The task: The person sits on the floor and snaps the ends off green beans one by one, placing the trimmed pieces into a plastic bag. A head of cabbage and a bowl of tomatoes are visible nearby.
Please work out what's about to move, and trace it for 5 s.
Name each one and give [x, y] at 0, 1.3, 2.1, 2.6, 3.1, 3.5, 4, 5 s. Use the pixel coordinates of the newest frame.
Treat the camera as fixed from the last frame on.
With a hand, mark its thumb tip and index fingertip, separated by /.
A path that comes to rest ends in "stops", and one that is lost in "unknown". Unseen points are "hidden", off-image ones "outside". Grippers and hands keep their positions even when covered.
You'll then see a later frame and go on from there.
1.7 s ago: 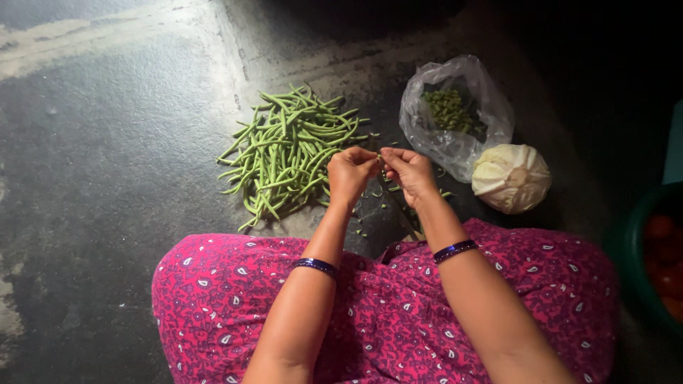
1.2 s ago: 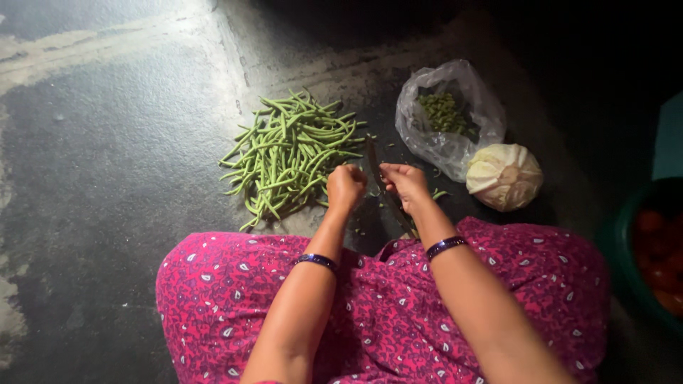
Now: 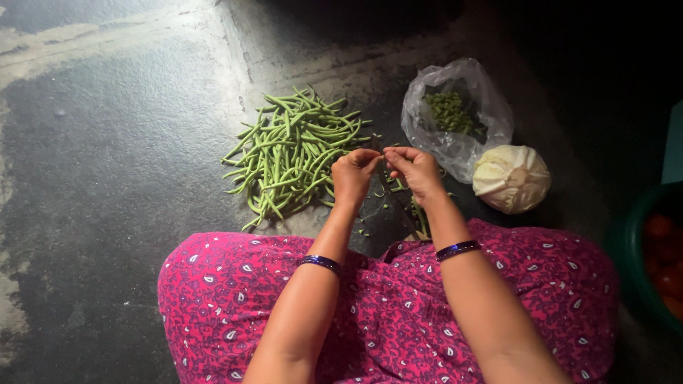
short green bean piece: [382, 157] [409, 165] hidden hidden hidden hidden hidden hidden
small bunch of green beans: hidden hidden hidden hidden [356, 178] [367, 186] [373, 166] [376, 170]
left hand: [379, 157]/[377, 154] [373, 197]/[377, 193] [316, 163]/[320, 160] [335, 182]/[338, 179] [354, 167]/[361, 165] [368, 167]/[369, 144] [375, 169]/[375, 168] [370, 171]/[366, 172]
right hand: [389, 155]/[386, 153] [410, 147]/[406, 148] [473, 121]/[450, 123] [430, 141]/[424, 141] [418, 142]/[412, 139] [391, 163]/[376, 162] [392, 162]/[384, 153] [387, 166]/[385, 169]

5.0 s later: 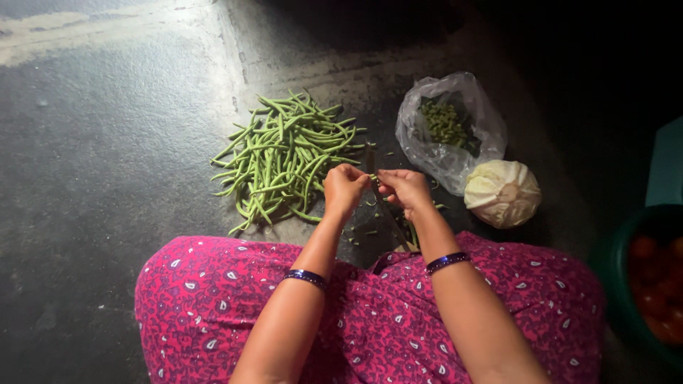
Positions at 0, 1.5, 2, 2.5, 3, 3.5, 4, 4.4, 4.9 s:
left hand: [365, 179]/[361, 179] [377, 195]/[369, 163] [367, 175]/[365, 170] [365, 171]/[364, 170] [367, 176]/[368, 173] [368, 175]/[373, 169] [370, 180]/[376, 175] [370, 178]/[377, 173] [367, 176]/[367, 173]
right hand: [382, 174]/[380, 177] [397, 170]/[392, 167] [384, 165]/[381, 163] [382, 161]/[379, 162] [392, 165]/[388, 163] [400, 162]/[393, 159] [400, 172]/[393, 163] [404, 162]/[390, 163] [387, 171]/[380, 171]

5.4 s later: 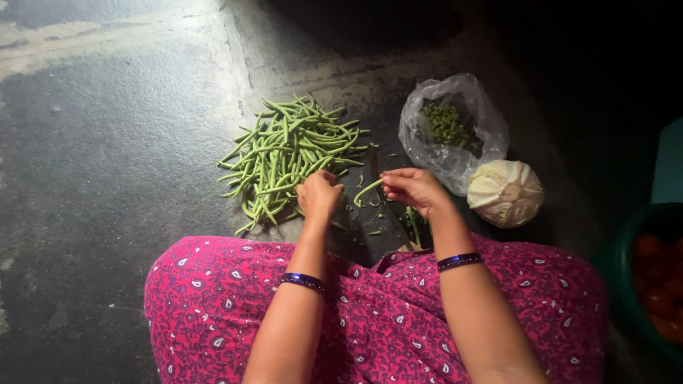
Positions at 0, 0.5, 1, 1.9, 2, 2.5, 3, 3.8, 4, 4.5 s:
small bunch of green beans: [368, 189] [375, 170] [373, 172] [379, 170] [379, 170] [378, 168] [383, 164] [376, 170] [377, 171] [374, 176]
left hand: [338, 182]/[331, 177] [371, 172]/[369, 171] [370, 175]/[363, 175] [377, 171]/[374, 168] [376, 170]/[372, 169] [374, 171]/[372, 170] [373, 169]/[380, 162] [374, 172]/[371, 168] [374, 171]/[372, 168] [367, 178]/[366, 177]
right hand: [387, 177]/[383, 176] [384, 169]/[382, 165] [381, 170]/[378, 169] [388, 165]/[381, 165] [388, 166]/[381, 166] [384, 166]/[382, 168] [397, 159]/[389, 163] [382, 170]/[381, 170] [384, 169]/[383, 169] [383, 172]/[383, 177]

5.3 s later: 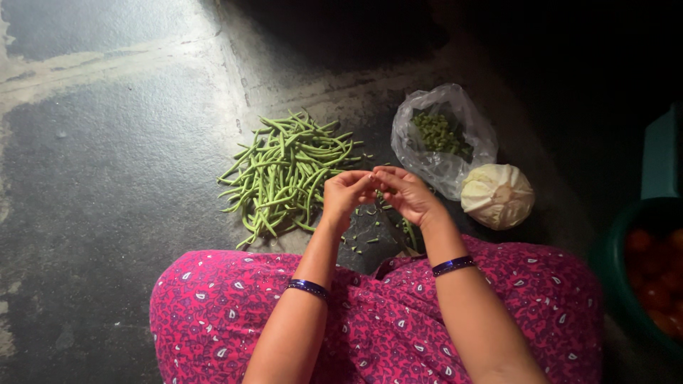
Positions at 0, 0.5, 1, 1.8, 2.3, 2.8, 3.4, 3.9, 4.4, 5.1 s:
small bunch of green beans: [374, 174] [379, 174] [374, 178] [373, 177] [372, 177] [384, 190] hidden hidden hidden hidden
green bean: hidden hidden hidden hidden hidden hidden hidden hidden [360, 182] [376, 183]
left hand: [367, 172]/[374, 175] [375, 181]/[374, 173] [369, 180]/[366, 178] [370, 179]/[370, 176] [370, 177]/[369, 174] [371, 194]/[372, 193] [325, 184]/[331, 167] [325, 182]/[321, 183] [351, 190]/[351, 185] [364, 201]/[374, 197]
right hand: [384, 174]/[379, 171] [389, 170]/[385, 170] [382, 176]/[380, 177] [380, 174]/[376, 173] [379, 173]/[377, 173] [390, 178]/[387, 181] [487, 153]/[440, 154] [470, 151]/[443, 149] [399, 164]/[391, 163] [390, 175]/[384, 177]

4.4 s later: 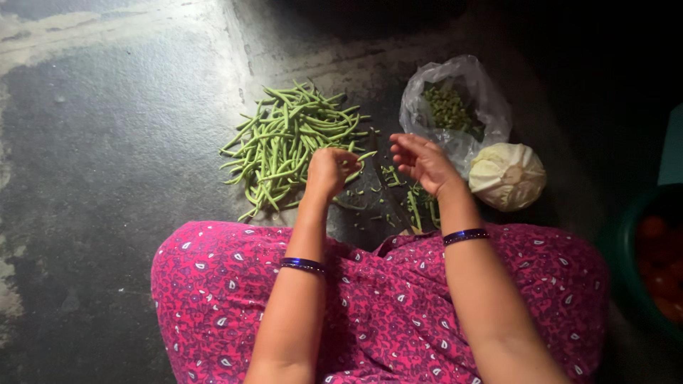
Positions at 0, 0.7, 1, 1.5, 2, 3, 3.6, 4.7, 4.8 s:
green bean: [364, 157] [380, 159] [383, 159] [375, 155] [361, 168] [379, 148] [377, 155] stops
left hand: [354, 165]/[354, 160] [367, 177]/[376, 174] [372, 177]/[376, 165] [367, 158]/[366, 153] [351, 167]/[349, 166] [378, 150]/[375, 147] [375, 160]/[371, 156] [371, 155]/[366, 153] [367, 159]/[362, 158]
right hand: [404, 140]/[396, 139] [394, 150]/[388, 152] [396, 147]/[394, 151] [387, 147]/[386, 152] [392, 163]/[392, 166] [389, 145]/[387, 141] [399, 150]/[392, 149] [384, 150]/[385, 151] [382, 156]/[384, 157]

